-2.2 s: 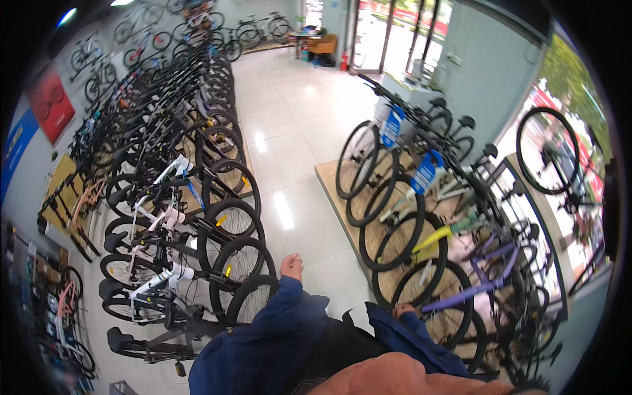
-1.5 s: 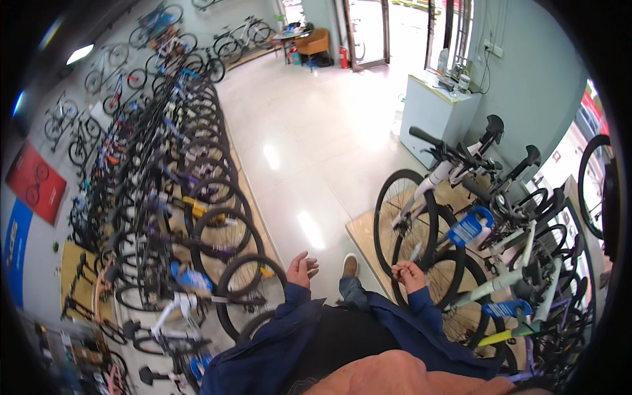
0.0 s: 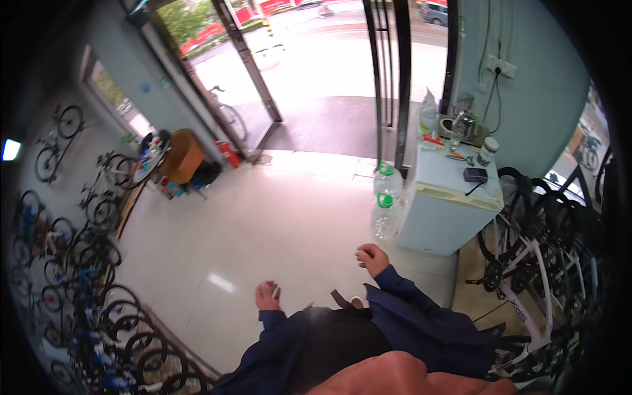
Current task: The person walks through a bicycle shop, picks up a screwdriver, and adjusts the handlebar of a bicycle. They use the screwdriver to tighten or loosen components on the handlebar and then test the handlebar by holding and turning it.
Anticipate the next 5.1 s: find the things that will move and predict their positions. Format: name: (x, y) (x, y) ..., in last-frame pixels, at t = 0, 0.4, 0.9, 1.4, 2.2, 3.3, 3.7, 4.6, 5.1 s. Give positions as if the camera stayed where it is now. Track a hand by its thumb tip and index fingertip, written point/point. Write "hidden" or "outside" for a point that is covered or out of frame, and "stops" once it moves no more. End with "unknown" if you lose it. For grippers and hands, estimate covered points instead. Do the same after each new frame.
left hand: (264, 284)/(266, 283) (266, 206)/(268, 208) (270, 144)/(272, 146) (280, 113)/(280, 116) (309, 80)/(309, 80) (371, 54)/(371, 54) (401, 59)/(400, 59) (478, 75)/(478, 75) (509, 90)/(508, 90)
right hand: (359, 254)/(359, 252) (341, 204)/(339, 201) (338, 153)/(332, 157) (334, 107)/(333, 110) (338, 85)/(338, 85) (387, 61)/(387, 62) (415, 78)/(415, 79) (467, 112)/(464, 111) (516, 129)/(514, 129)

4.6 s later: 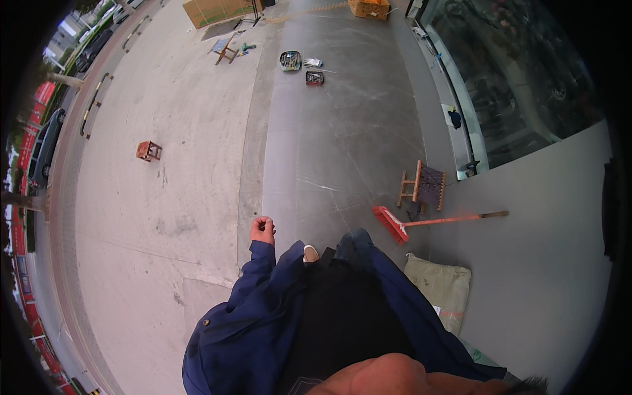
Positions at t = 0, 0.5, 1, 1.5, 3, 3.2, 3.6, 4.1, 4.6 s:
teal-handled screwdriver: hidden hidden hidden hidden (288, 57) (281, 55) (263, 79) (265, 203) (257, 317)
left hand: (270, 220)/(268, 221) (290, 122)/(287, 123) (283, 66)/(281, 67) (291, 54)/(289, 55) (318, 51)/(317, 55) (341, 62)/(341, 66) (379, 103)/(382, 106) (383, 169)/(387, 171) (398, 286)/(400, 287)
right hand: (403, 280)/(401, 286) (400, 159)/(401, 165) (359, 57)/(360, 59) (318, 43)/(319, 44) (292, 55)/(286, 57) (285, 54)/(282, 58) (263, 82)/(264, 86) (267, 200)/(268, 201) (262, 319)/(259, 320)

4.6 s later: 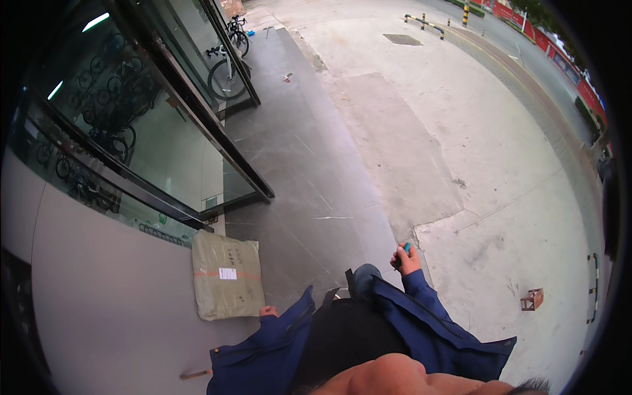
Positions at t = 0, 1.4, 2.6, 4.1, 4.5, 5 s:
teal-handled screwdriver: (403, 249) (278, 82) (161, 134) (84, 257) (82, 287) (88, 317)
left hand: (273, 304)/(270, 303) (231, 116)/(232, 119) (118, 167)/(119, 163) (98, 281)/(99, 281) (96, 310)/(96, 308) (94, 345)/(96, 345)
right hand: (398, 249)/(399, 246) (275, 83)/(276, 84) (160, 136)/(160, 136) (84, 259)/(86, 258) (82, 288)/(83, 287) (88, 319)/(89, 318)

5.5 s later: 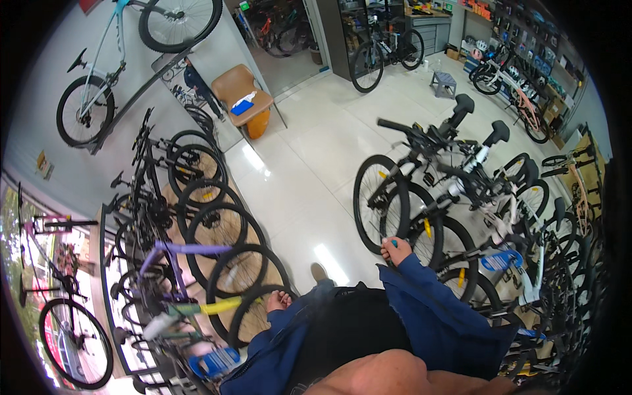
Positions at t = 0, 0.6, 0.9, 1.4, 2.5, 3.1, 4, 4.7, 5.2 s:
teal-handled screwdriver: (390, 243) (363, 165) (361, 113) (371, 79) (380, 33) stops
left hand: (273, 290)/(277, 292) (262, 139)/(265, 143) (274, 120)/(277, 125) (307, 73)/(309, 76) (370, 33)/(372, 33) (376, 35)/(380, 32) (381, 33)/(382, 32) stops
right hand: (383, 240)/(383, 245) (360, 161)/(358, 164) (361, 113)/(359, 116) (372, 78)/(370, 81) (379, 33)/(379, 34) stops

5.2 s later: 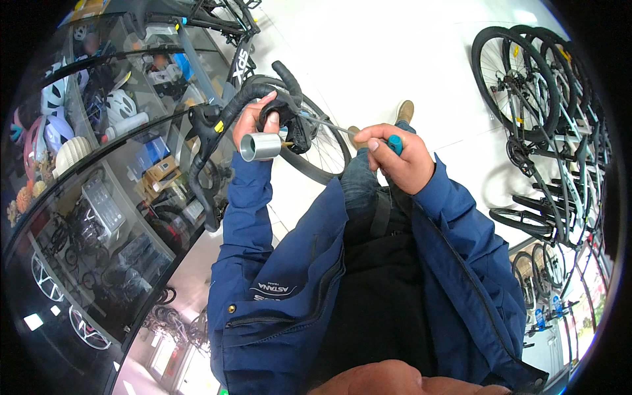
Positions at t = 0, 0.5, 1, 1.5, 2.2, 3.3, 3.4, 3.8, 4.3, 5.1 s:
teal-handled screwdriver: (355, 134) (355, 132) (358, 141) (350, 136) (330, 151) (313, 146) (318, 141) (335, 145) (350, 127) (369, 145)
left hand: (276, 112)/(272, 109) (286, 120)/(285, 110) (280, 105)/(288, 107) (274, 103)/(279, 107) (285, 108)/(271, 109) (284, 104)/(272, 111) (281, 103)/(273, 107) (284, 117)/(269, 105) (291, 111)/(286, 83) (281, 118)/(290, 108)
right hand: (371, 141)/(357, 140) (367, 142)/(356, 142) (372, 151)/(360, 149) (364, 148)/(354, 143) (340, 172)/(333, 158) (333, 186)/(322, 151) (331, 172)/(322, 142) (347, 158)/(337, 133) (354, 139)/(346, 121) (372, 148)/(367, 130)

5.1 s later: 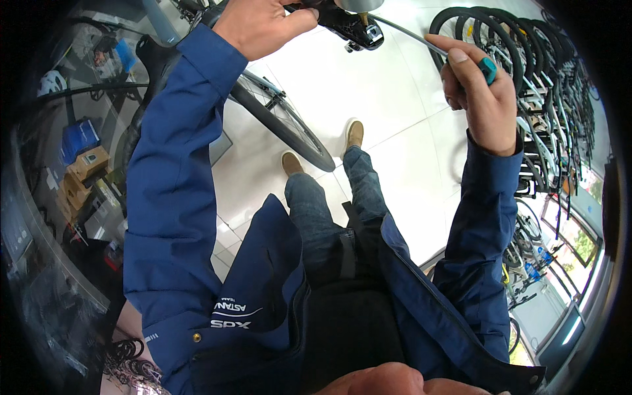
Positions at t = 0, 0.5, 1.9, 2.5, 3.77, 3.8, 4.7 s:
teal-handled screwdriver: (444, 53) (473, 133) (415, 128) (386, 103) (279, 85) (280, 86) (339, 89)
gray-blue road bicycle with black drop handlebar: (202, 35) (205, 26) (212, 26) (213, 21) (245, 44) (244, 45) (238, 48)
left hand: (311, 12)/(328, 1) (313, 16)/(324, 5) outside (316, 0)/outside outside outside outside
right hand: (459, 51)/(433, 40) (492, 147)/(472, 123) (418, 143)/(416, 118) (395, 108)/(380, 87) (257, 128)/(275, 77) (254, 129)/(272, 78) (332, 123)/(335, 87)

